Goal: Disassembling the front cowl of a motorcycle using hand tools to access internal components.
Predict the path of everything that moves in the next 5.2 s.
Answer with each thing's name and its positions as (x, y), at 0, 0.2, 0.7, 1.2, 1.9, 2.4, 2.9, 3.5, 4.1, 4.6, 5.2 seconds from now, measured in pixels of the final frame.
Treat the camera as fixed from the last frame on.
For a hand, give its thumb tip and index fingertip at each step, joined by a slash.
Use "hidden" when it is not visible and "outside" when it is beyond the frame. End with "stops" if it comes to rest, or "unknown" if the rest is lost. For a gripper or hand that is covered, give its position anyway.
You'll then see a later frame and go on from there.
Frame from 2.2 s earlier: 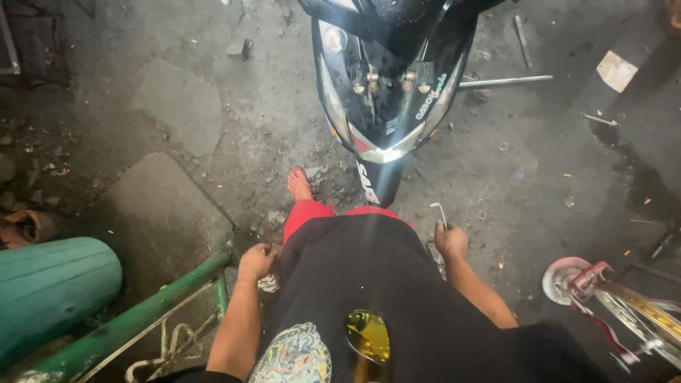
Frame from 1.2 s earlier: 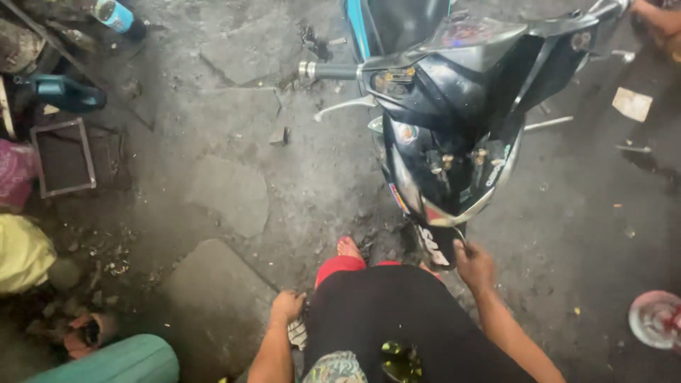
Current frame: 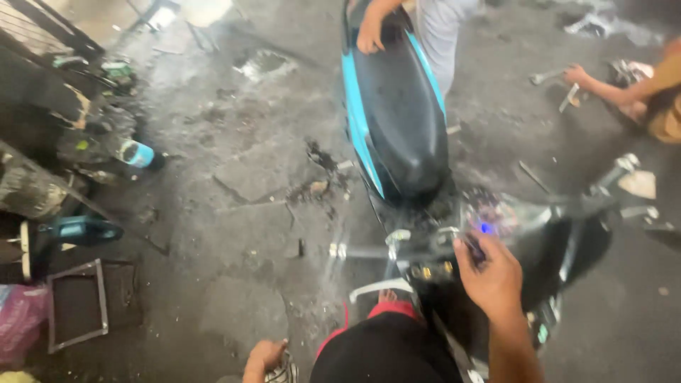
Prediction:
silver hex key: (464, 238) (450, 201) (426, 208) (286, 230) (317, 207) (357, 142) (369, 151) (347, 180) (395, 199) (422, 210) (422, 210)
crumpled grey rag: (282, 370) (273, 354) (253, 317) (217, 229) (251, 217) (236, 231) (246, 180) (307, 100) hidden hidden hidden
left hand: (291, 341)/(276, 352) (286, 314)/(280, 309) (262, 300)/(262, 301) (225, 222)/(228, 220) (245, 218)/(244, 220) (237, 222)/(232, 227) (259, 171)/(256, 174) (322, 95)/(323, 93) (404, 121)/(405, 116) (412, 119)/(411, 116) (411, 120)/(410, 118)
right hand: (460, 242)/(469, 233) (449, 216)/(460, 205) (417, 217)/(428, 220) (282, 241)/(289, 235) (314, 218)/(323, 212) (356, 156)/(363, 145) (365, 157)/(374, 155) (340, 181)/(341, 190) (388, 231)/(384, 232) (426, 207)/(446, 221) (430, 220)/(442, 224)

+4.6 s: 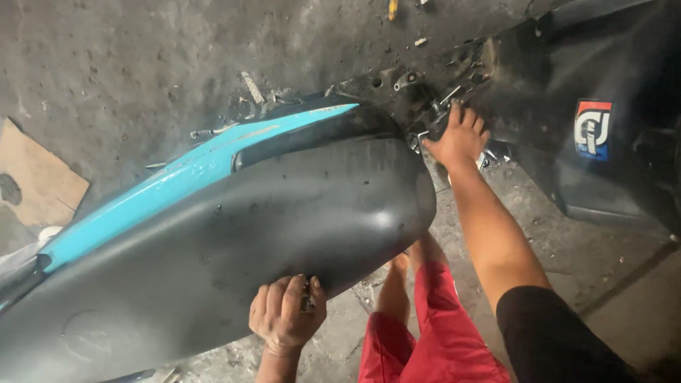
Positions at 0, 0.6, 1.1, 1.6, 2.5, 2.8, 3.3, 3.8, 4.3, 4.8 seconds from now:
black side mirror with gold bolt: (462, 165) (462, 165) (462, 165) (462, 165) (462, 165) (462, 165) (456, 172) (471, 208) (488, 264) (458, 334)
black side mirror: (438, 126) (452, 122) (462, 179) (443, 316) (435, 163) stops
left hand: (310, 279)/(301, 279) (311, 274)/(303, 275) (313, 277)/(310, 274) (418, 294)/(401, 310) (391, 267)/(380, 252) (392, 260)/(378, 246) (390, 257)/(379, 246) (452, 264)/(445, 253) (502, 255)/(480, 244) (481, 341)/(460, 325)
right hand: (424, 141)/(455, 103) (453, 135)/(460, 110) (457, 191)/(478, 170) (456, 324)/(439, 290) (432, 170)/(435, 159) (432, 162)/(445, 152) (454, 158)/(471, 148) (486, 202)/(496, 192) (476, 294)/(490, 252) (477, 148)/(480, 144)

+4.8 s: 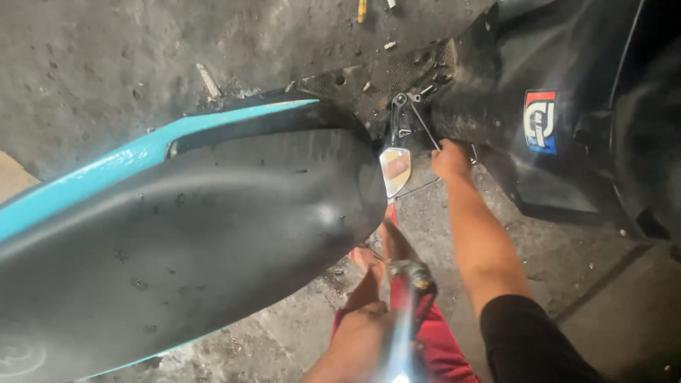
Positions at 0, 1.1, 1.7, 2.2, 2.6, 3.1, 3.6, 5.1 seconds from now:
long silver hex key: (426, 128) (475, 290) hidden hidden hidden hidden hidden hidden
left hand: (421, 347)/(402, 331) outside unknown
right hand: (437, 151)/(441, 147) (456, 315)/(456, 306) outside unknown

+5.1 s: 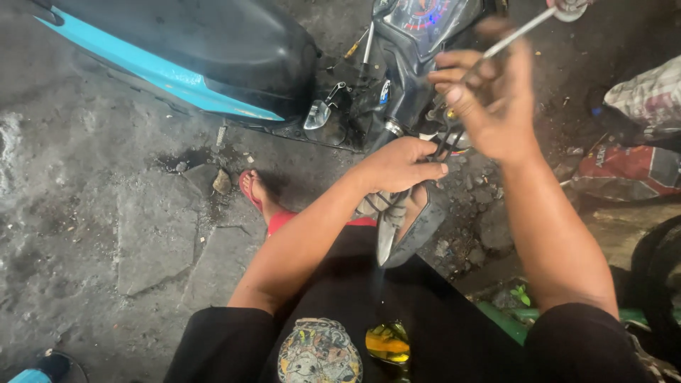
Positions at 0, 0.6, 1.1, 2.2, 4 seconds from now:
long silver hex key: (502, 45) (536, 56) (542, 59) (518, 63) hidden
right hand: (447, 92)/(485, 32) (511, 36)/(499, 37) (539, 30)/(499, 42) (607, 60)/(490, 49) (509, 44)/(495, 39)

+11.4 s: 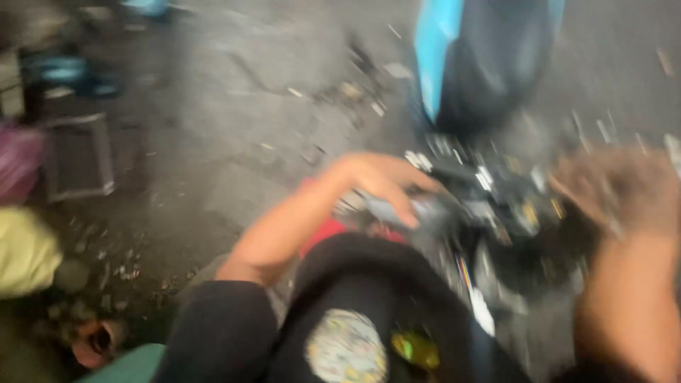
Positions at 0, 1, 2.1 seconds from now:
black side mirror with gold bolt: (410, 213) (425, 206) (429, 207)
left hand: (412, 224)/(446, 200) (412, 223)/(444, 183) (420, 220)/(426, 191)
right hand: (585, 184)/(579, 187) (581, 124)/(604, 156) (609, 172)/(625, 146)

